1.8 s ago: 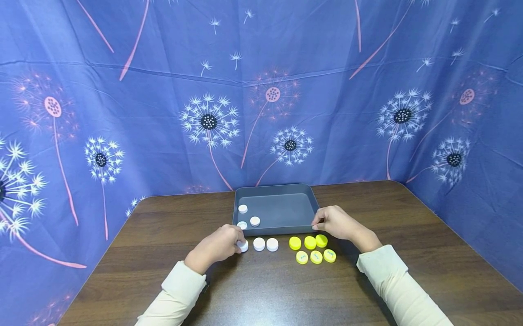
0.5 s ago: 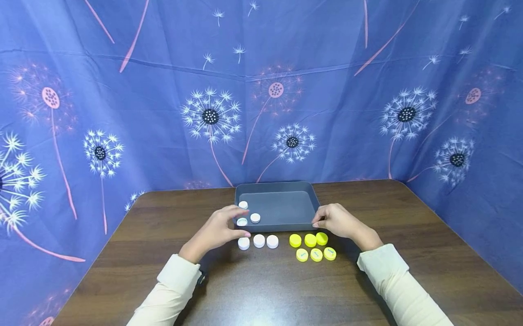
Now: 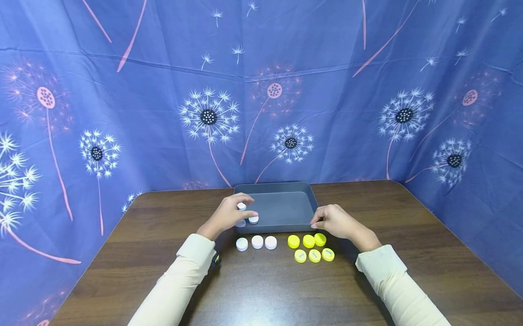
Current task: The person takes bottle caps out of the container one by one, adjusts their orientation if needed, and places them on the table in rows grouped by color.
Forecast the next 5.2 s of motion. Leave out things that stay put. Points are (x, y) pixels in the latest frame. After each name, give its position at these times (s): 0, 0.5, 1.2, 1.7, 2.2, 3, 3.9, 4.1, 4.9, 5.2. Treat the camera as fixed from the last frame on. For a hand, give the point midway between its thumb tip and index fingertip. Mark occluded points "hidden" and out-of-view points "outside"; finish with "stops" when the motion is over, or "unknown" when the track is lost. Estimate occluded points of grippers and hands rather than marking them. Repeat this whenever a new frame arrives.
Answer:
white bottle cap: (253, 219) (253, 219) (254, 219) (254, 218) (255, 214) (257, 211) (261, 233) (264, 238) (272, 262) (274, 261)
left hand: (260, 209) (263, 214) (259, 223) (259, 222) (260, 218) (264, 214) (270, 239) (275, 246) (279, 269) (279, 266)

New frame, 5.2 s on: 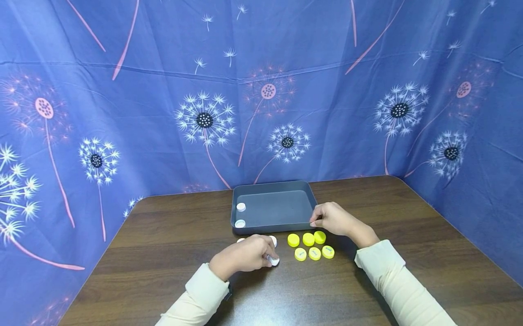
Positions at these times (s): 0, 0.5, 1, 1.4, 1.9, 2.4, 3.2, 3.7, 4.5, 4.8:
left hand: (279, 264) (278, 263) (278, 258) (266, 224) (255, 195) (251, 200) (245, 207) (245, 208) (248, 209) (248, 204)

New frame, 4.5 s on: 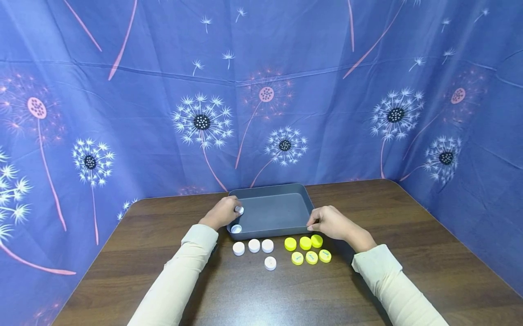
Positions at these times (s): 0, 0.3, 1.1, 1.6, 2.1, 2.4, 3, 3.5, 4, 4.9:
white bottle cap: (239, 210) (239, 206) (249, 223) (254, 253) (255, 262) stops
left hand: (245, 212) (245, 207) (256, 227) (262, 258) (262, 269) (261, 270) (262, 270) (260, 254) (250, 217) (246, 227)

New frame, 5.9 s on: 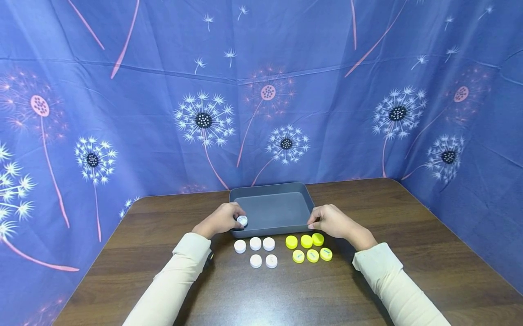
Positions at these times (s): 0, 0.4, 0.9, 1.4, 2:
white bottle cap with green mark: (242, 221) (242, 220) (241, 218) (239, 241) (243, 263)
left hand: (249, 223) (249, 222) (248, 222) (246, 245) (245, 271)

